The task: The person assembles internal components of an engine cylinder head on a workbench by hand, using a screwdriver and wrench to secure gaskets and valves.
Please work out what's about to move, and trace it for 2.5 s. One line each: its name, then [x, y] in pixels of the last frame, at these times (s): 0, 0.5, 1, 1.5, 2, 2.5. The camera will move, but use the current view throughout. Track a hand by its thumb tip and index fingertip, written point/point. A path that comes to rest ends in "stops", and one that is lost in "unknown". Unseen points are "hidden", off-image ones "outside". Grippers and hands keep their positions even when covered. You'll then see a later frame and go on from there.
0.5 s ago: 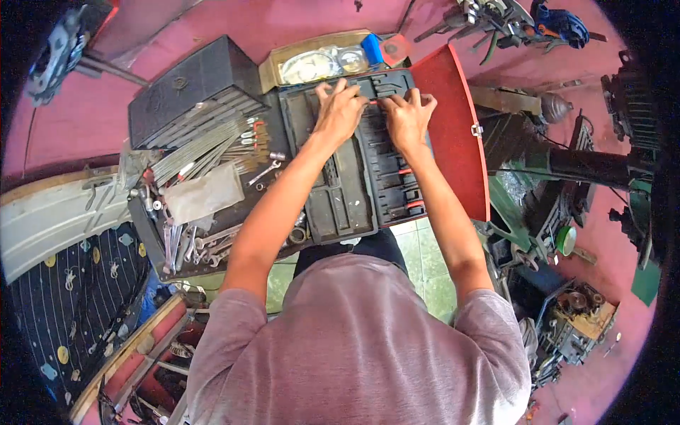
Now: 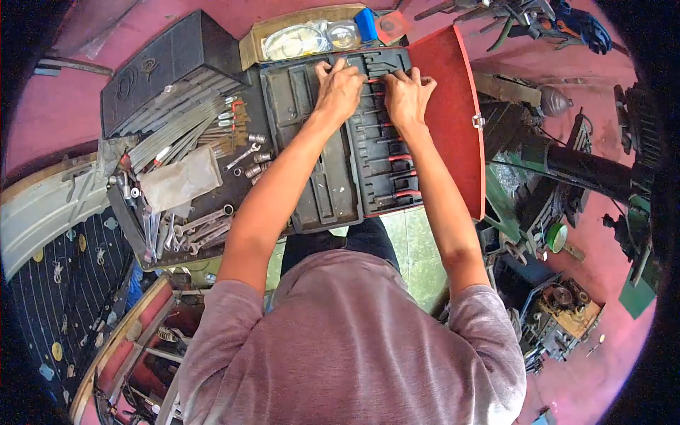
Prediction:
red L-shaped hex key: [234, 112] [234, 112] [234, 112] [234, 112] [235, 115] [246, 121]
left hand: [356, 86]/[363, 82] [362, 88]/[366, 86] [346, 89]/[347, 90] [239, 134]/[238, 128] [233, 148]/[233, 142] [232, 149]/[233, 141]
right hand: [391, 84]/[384, 78] [392, 89]/[384, 79] [382, 87]/[376, 82] [263, 107]/[251, 100] [249, 106]/[243, 102] [258, 104]/[253, 101]

